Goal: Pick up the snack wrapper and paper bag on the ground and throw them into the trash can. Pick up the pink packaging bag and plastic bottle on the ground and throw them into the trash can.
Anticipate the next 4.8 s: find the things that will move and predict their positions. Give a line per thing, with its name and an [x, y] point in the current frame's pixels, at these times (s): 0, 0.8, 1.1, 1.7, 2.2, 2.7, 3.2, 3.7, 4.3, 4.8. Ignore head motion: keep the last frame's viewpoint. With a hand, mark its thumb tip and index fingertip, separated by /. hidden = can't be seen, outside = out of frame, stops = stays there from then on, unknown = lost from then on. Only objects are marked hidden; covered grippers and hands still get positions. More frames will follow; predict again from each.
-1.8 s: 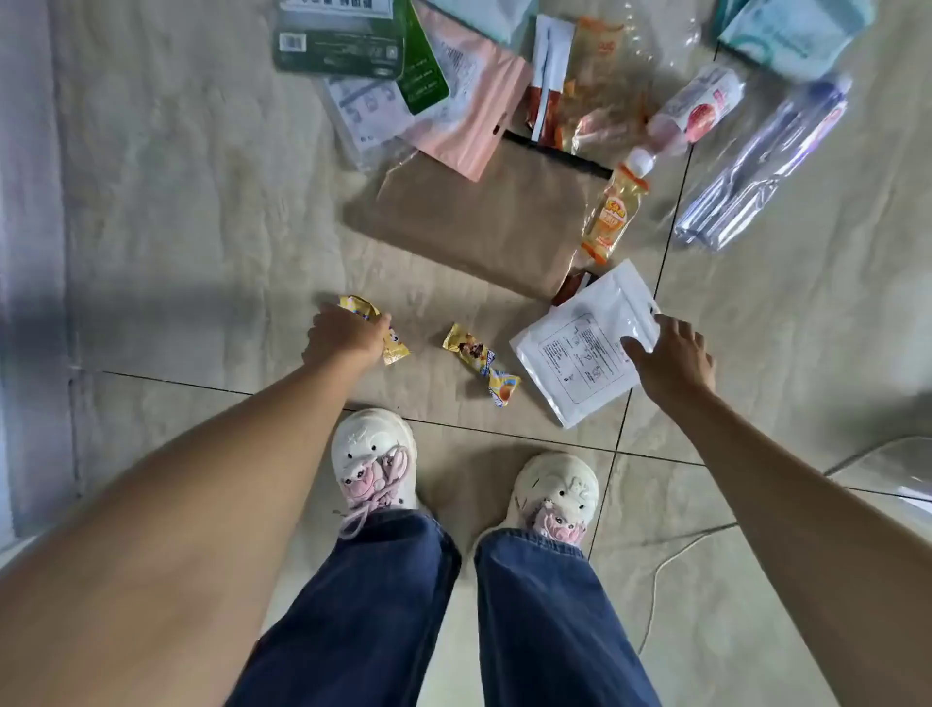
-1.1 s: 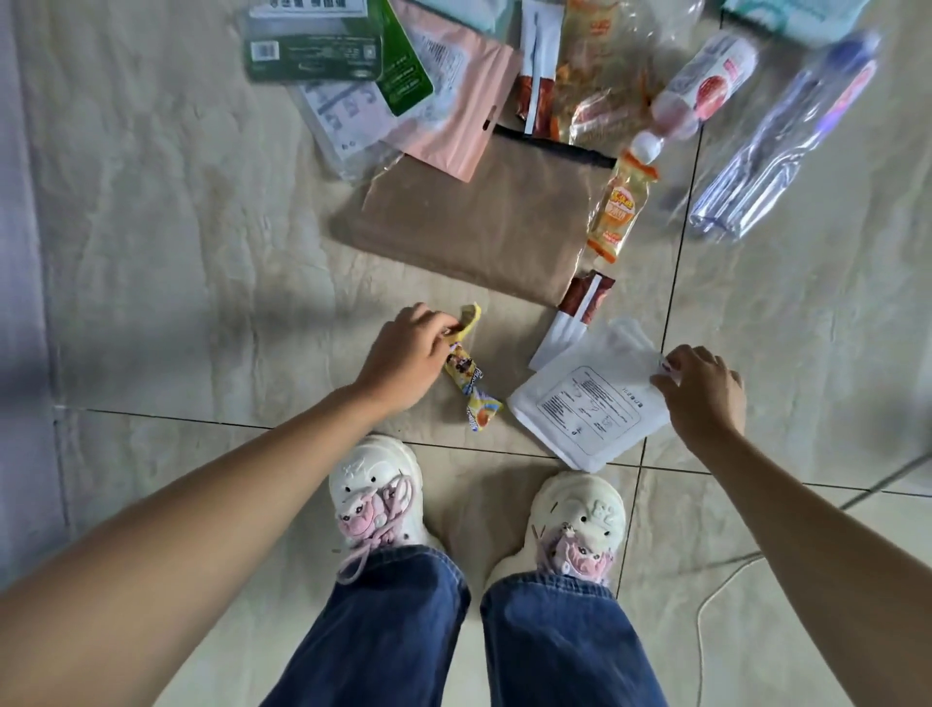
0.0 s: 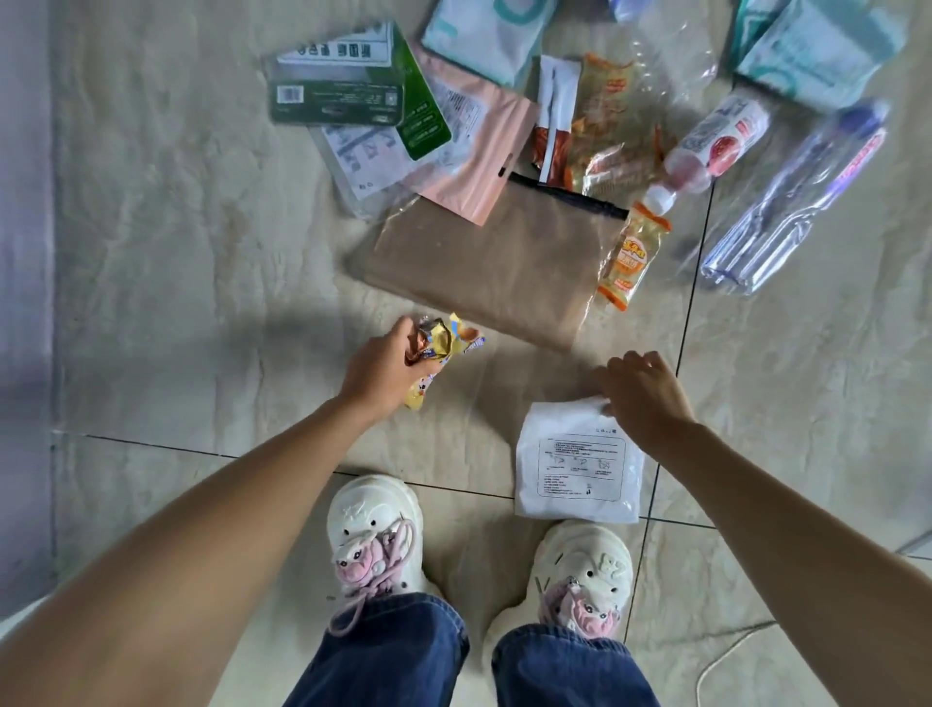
yellow snack wrapper: [419, 382] [386, 293] [374, 319] outside hidden hidden outside hidden hidden hidden
yellow and blue snack wrapper: [447, 338] [383, 224] [373, 245] hidden hidden hidden hidden hidden hidden hidden
white paper bag: [580, 461] [541, 271] [545, 299] outside hidden outside outside outside stops
red and white sachet: [580, 361] [555, 337] [591, 363] hidden hidden hidden hidden hidden hidden hidden
brown paper bag: [492, 262] [440, 278] [453, 318] outside hidden outside outside outside stops
left hand: [440, 363]/[415, 345] [395, 256]/[383, 260] [403, 293]/[399, 297] outside unknown
right hand: [613, 409]/[611, 387] [552, 306]/[572, 330] [568, 332]/[578, 341] outside unknown

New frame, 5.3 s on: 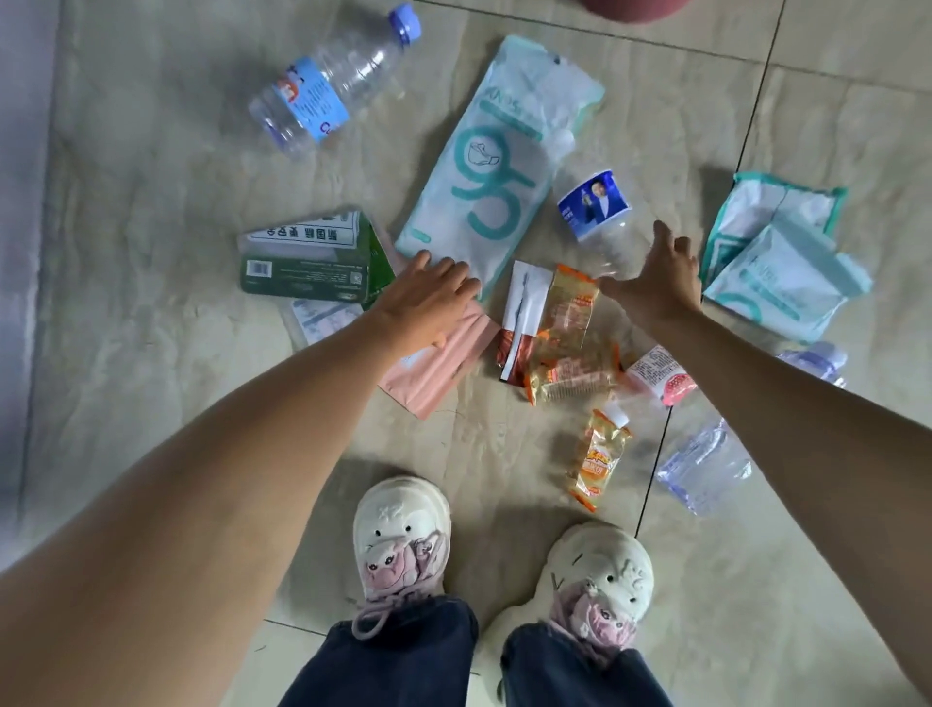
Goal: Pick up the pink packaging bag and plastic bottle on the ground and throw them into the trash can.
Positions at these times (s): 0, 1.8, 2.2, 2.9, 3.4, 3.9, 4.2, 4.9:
pink packaging bag with green packets: [434, 350] [385, 323] [373, 313] outside outside outside outside outside
clear bottle with white cap and dark blue label: [604, 226] [656, 306] [677, 300] outside outside outside outside outside
small bottle with pink fruit label: [655, 379] [703, 364] [689, 378] outside outside outside outside outside
left hand: [440, 336]/[467, 275] [353, 319]/[332, 330] [341, 293]/[323, 302] unknown
right hand: [599, 280]/[653, 227] [596, 339]/[675, 322] [625, 327]/[673, 344] unknown

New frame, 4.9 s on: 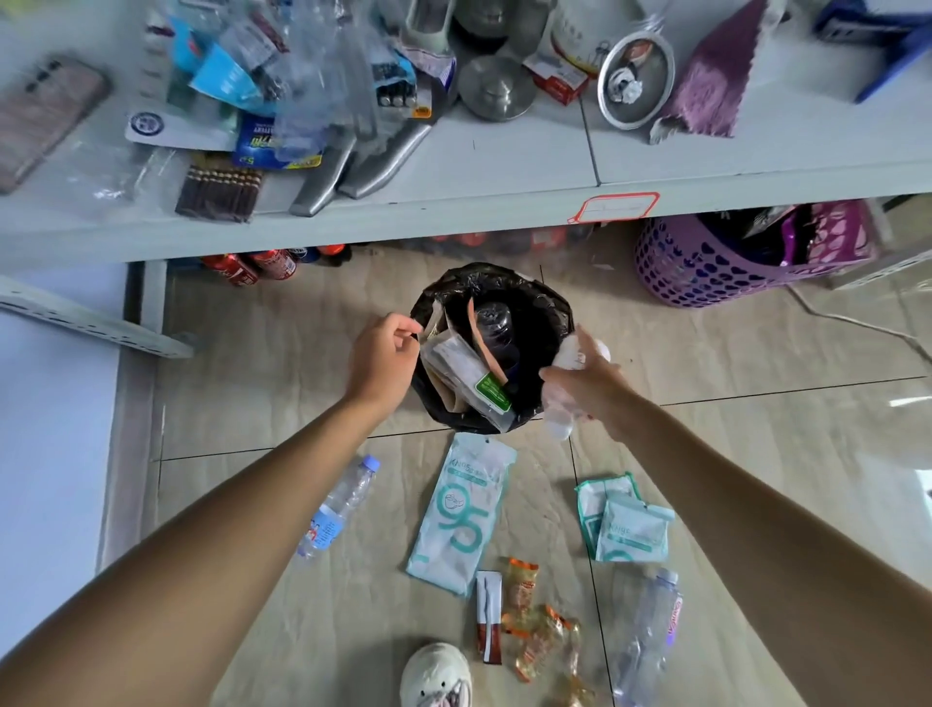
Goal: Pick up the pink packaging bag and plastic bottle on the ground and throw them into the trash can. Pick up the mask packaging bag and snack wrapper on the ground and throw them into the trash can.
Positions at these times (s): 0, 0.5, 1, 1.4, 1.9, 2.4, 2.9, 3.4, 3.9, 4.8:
small bottle with pink fruit label: [569, 382] [499, 362] [516, 378] [516, 378] hidden hidden hidden hidden hidden hidden
long KN95 mask bag: [462, 513] [462, 513] [462, 513] [462, 513] [462, 513] [454, 521] [483, 582] [509, 593] [458, 574] [454, 583]
orange snack wrapper: [577, 694] [577, 694] [577, 694] [577, 694] [577, 694] [577, 694] outside outside [567, 622] [537, 590]
clear orange-edged snack wrapper: [520, 595] [520, 595] [520, 595] [520, 595] [520, 595] [520, 595] [520, 595] [520, 595] [520, 595] [542, 576]
left hand: [402, 339]/[416, 329] [406, 375]/[405, 379] [449, 453]/[438, 416] [468, 565]/[457, 530] [452, 554]/[420, 529] [436, 565]/[410, 554] [480, 625]/[472, 612] [489, 642]/[462, 630] [460, 627]/[444, 628] [445, 639]/[434, 626]
right hand: [540, 374]/[575, 330] [488, 342]/[526, 323] [565, 454]/[581, 410] [611, 583]/[626, 536] [541, 628]/[603, 612] [569, 642]/[601, 638] [577, 677]/[592, 674] outside/[581, 693] [563, 631]/[581, 614] [534, 607]/[575, 610]

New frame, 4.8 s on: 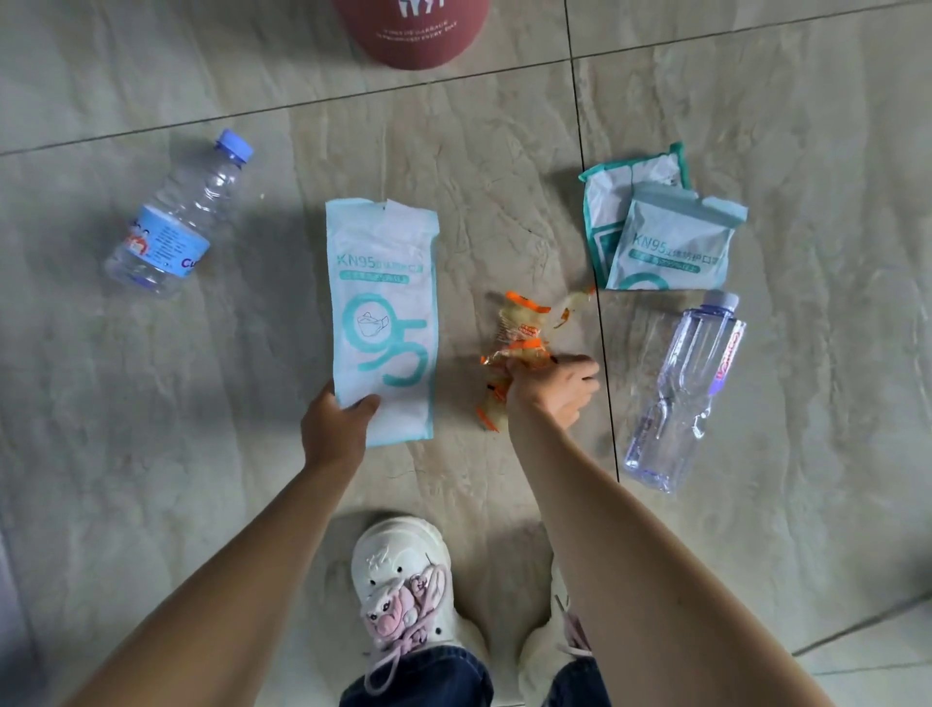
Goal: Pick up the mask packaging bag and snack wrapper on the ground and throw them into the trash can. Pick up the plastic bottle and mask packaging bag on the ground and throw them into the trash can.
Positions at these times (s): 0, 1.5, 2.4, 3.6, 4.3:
long KN95 mask bag: [383, 321] [427, 253] outside outside outside
orange snack wrapper: [520, 347] [694, 351] outside outside outside
clear orange-edged snack wrapper: [524, 316] [719, 318] outside outside outside
clear orange-edged snack wrapper: [499, 394] [670, 397] outside outside outside
tall clear purple-tinted bottle: [684, 391] [676, 419] outside outside outside
left hand: [376, 396]/[364, 384] [399, 320]/[389, 310] outside outside outside
right hand: [511, 360]/[573, 365] [677, 359]/[722, 361] outside outside outside

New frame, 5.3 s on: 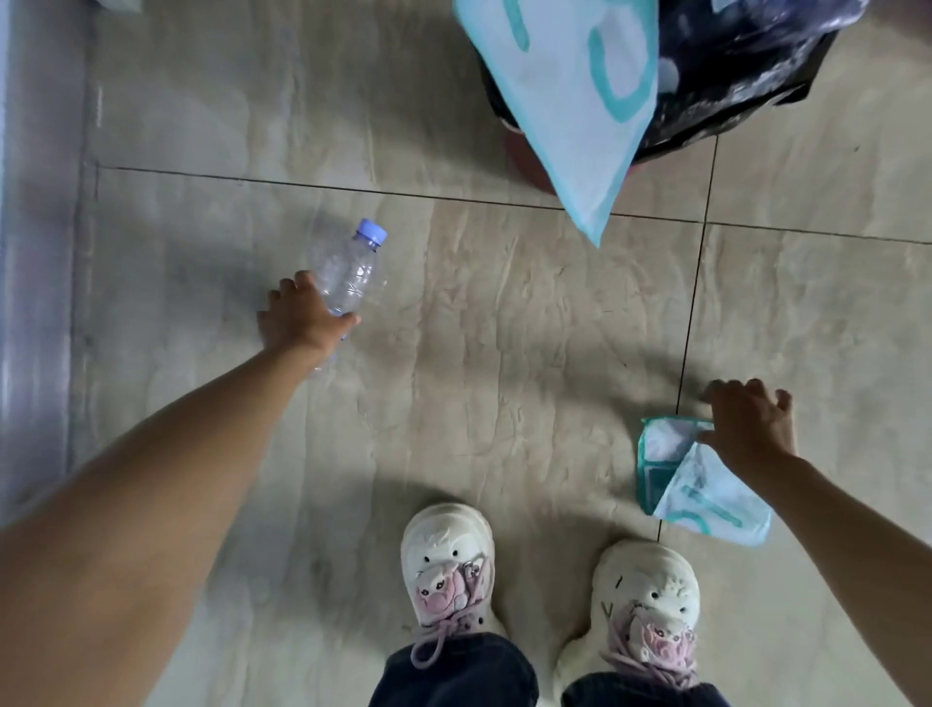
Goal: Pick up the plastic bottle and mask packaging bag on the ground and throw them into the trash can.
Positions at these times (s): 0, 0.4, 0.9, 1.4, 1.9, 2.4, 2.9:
small bottle with blue cap and light blue label: [342, 280] [337, 296] hidden outside outside outside outside
folded teal KN95 mask packaging: [699, 481] [646, 427] outside outside outside outside outside
right hand: [701, 431]/[713, 398] [689, 414]/[694, 408] outside outside [738, 5]/outside [691, 83]/outside outside

